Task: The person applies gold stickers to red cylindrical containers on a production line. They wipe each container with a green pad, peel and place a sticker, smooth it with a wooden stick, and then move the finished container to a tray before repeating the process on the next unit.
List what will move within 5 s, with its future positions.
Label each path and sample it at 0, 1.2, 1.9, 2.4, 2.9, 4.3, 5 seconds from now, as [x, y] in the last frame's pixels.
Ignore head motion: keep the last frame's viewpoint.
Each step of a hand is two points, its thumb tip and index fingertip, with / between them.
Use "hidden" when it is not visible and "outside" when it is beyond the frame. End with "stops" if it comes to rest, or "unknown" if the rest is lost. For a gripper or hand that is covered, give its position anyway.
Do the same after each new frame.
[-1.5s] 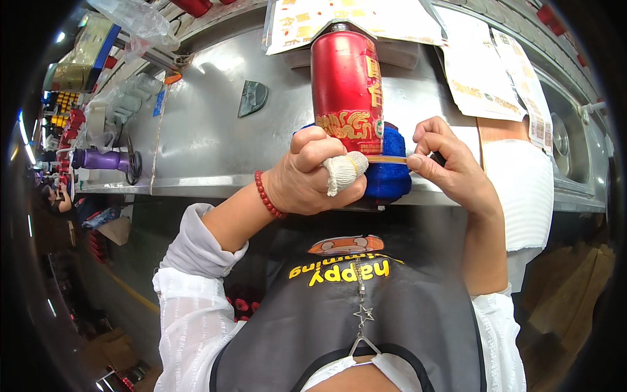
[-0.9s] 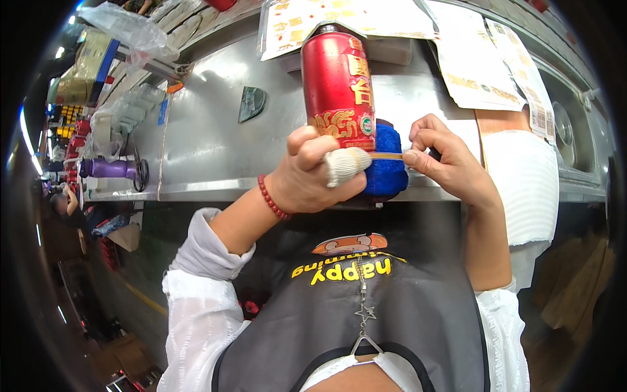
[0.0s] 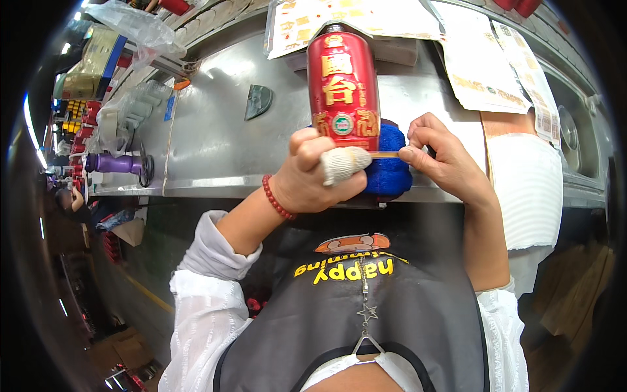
thin gold sticker strip: [383, 154] [379, 155] [362, 155] [360, 154] [368, 153] [366, 157] [361, 155]
left hand: [344, 174]/[355, 179] [342, 177]/[357, 181] [334, 176]/[343, 180] [334, 176]/[344, 179] [351, 158]/[369, 136] [351, 149]/[312, 95] [352, 176]/[372, 173]

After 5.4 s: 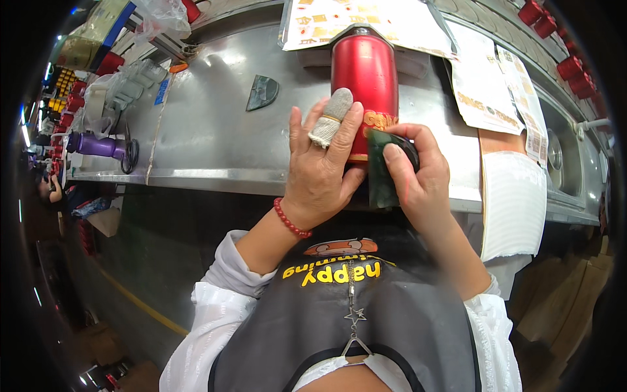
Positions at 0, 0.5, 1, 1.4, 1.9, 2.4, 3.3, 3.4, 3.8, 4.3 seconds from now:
dark green scraper pad: [388, 167] [392, 172] [397, 173] [401, 175] [404, 179] [406, 180] [407, 168] [406, 169] [415, 161] [400, 177]
left hand: [357, 161]/[355, 109] [353, 166]/[338, 110] [361, 167]/[341, 105] [358, 173]/[329, 87] [328, 124]/[320, 87] [365, 109]/[360, 65] unknown
right hand: [390, 149]/[391, 132] [394, 156]/[395, 144] [397, 157]/[397, 148] [404, 159]/[404, 148] [410, 161]/[410, 151] [412, 159]/[413, 151] [414, 150]/[413, 146] [411, 149]/[409, 147] [412, 153]/[412, 149] [407, 157]/[408, 151]

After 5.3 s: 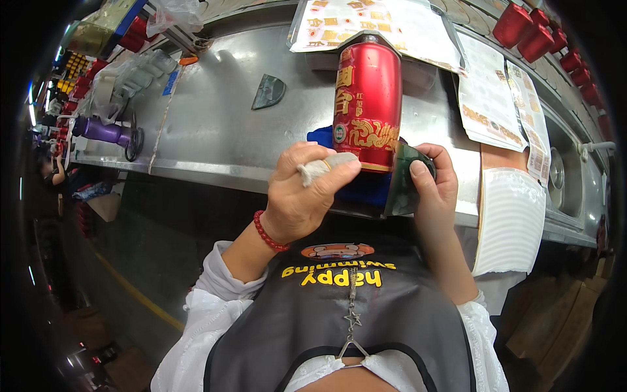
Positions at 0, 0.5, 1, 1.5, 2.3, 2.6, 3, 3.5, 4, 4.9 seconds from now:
red bottle with gold decoration: [367, 104] [364, 104] [367, 105] [364, 108] [345, 118] [347, 117] [355, 116] [385, 94] [385, 94] [368, 107]
thin gold sticker strip: [372, 168] [358, 169] [369, 172] [357, 175] [341, 194] [341, 192] [350, 189] [365, 181] [385, 169] [365, 173]
dark green scraper pad: [407, 177] [393, 182] [409, 173] hidden hidden hidden hidden hidden hidden [455, 71]
gold square lettering sticker: hidden hidden hidden hidden [516, 104] [516, 104] [483, 91] [431, 100] [451, 91] [429, 92]
left hand: [336, 177]/[354, 166] [365, 171]/[351, 111] [351, 170]/[360, 133] [360, 176]/[330, 113] [339, 190]/[303, 128] [338, 186]/[303, 127] [350, 186]/[311, 122] [410, 124]/[402, 71] [397, 130]/[393, 104] [362, 176]/[330, 110]
right hand: [411, 162]/[411, 150] [394, 169]/[399, 156] [412, 159]/[412, 146] [528, 146]/[520, 134] [536, 111]/[538, 115] [529, 87]/[530, 88] [492, 85]/[493, 83] [462, 92]/[466, 84] [473, 82]/[475, 86] [434, 81]/[451, 80]

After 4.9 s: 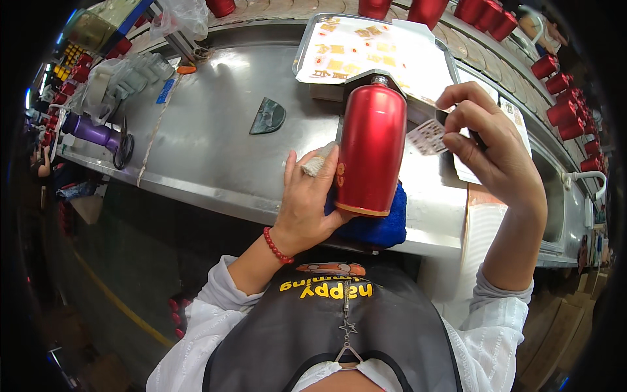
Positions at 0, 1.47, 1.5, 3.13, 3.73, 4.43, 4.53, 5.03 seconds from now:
dark green scraper pad: [460, 128] [417, 149] [417, 149] [415, 155] [416, 155] [417, 155] [416, 155] hidden
gold square lettering sticker: [428, 136] [379, 143] [380, 143] [377, 139] [377, 139] [377, 138] [377, 138] [389, 134]
left hand: [358, 211]/[333, 147] [375, 144]/[344, 96] [375, 144]/[344, 97] [371, 133]/[347, 103] [371, 135]/[348, 102] [369, 129]/[351, 102] [368, 129]/[352, 103] [378, 138]/[345, 103]
right hand: [441, 136]/[456, 135] [390, 169]/[390, 125] [390, 169]/[390, 125] [385, 176]/[388, 132] unknown

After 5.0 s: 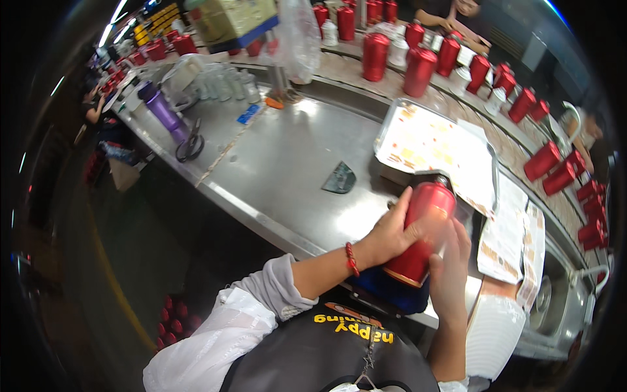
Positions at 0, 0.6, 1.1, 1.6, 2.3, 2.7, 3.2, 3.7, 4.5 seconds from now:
thin gold sticker strip: [402, 278] [411, 269] [409, 263] [410, 262] [413, 262] [412, 262] [396, 272] [393, 281] [394, 281]
left hand: [427, 225]/[406, 188] [368, 270]/[362, 233] [369, 265]/[362, 233] [375, 277]/[372, 241] [377, 276]/[372, 244] [375, 275]/[371, 243] [395, 228]/[391, 199] [424, 215]/[414, 185] [423, 208]/[415, 186]
right hand: [429, 252]/[448, 221] [443, 270]/[449, 248] [441, 266]/[443, 246] [442, 265]/[442, 244] [445, 263]/[443, 244] [444, 263]/[442, 243] [434, 270]/[447, 243] [415, 262]/[432, 231] [422, 250]/[438, 222]

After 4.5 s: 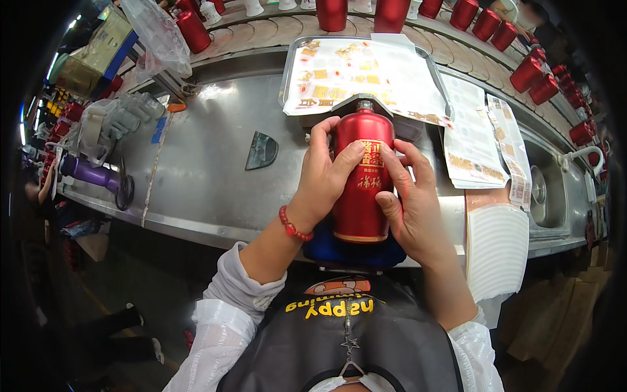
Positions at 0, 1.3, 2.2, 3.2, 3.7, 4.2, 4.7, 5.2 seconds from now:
red bottle with gold decoration: [362, 175] [362, 174] [360, 170] [356, 174] [280, 246] [220, 358] [259, 349] [259, 343]
thin gold sticker strip: [360, 238] [359, 239] [362, 235] [353, 245] [350, 279] hidden hidden hidden
dark green scraper pad: [407, 176] hidden [349, 193] hidden hidden hidden hidden hidden
gold square lettering sticker: [369, 163] [370, 162] [371, 154] [362, 169] [302, 254] hidden hidden hidden
plain red bottle: hidden hidden hidden [410, 12] [460, 23] [423, 52] [483, 74] [498, 89]
left hand: [357, 144]/[342, 123] [364, 146]/[355, 110] [360, 236]/[329, 177] [349, 103]/[367, 122] [229, 223]/[238, 206] [218, 363]/[211, 365] [257, 349]/[257, 355] [258, 343]/[258, 348]
right hand: [374, 194]/[380, 154] [410, 177]/[391, 143] [371, 192]/[367, 183] [440, 36]/[437, 30] [455, 8]/[459, 9] [355, 126]/[356, 112] [357, 125]/[359, 110] [379, 123]/[378, 108]

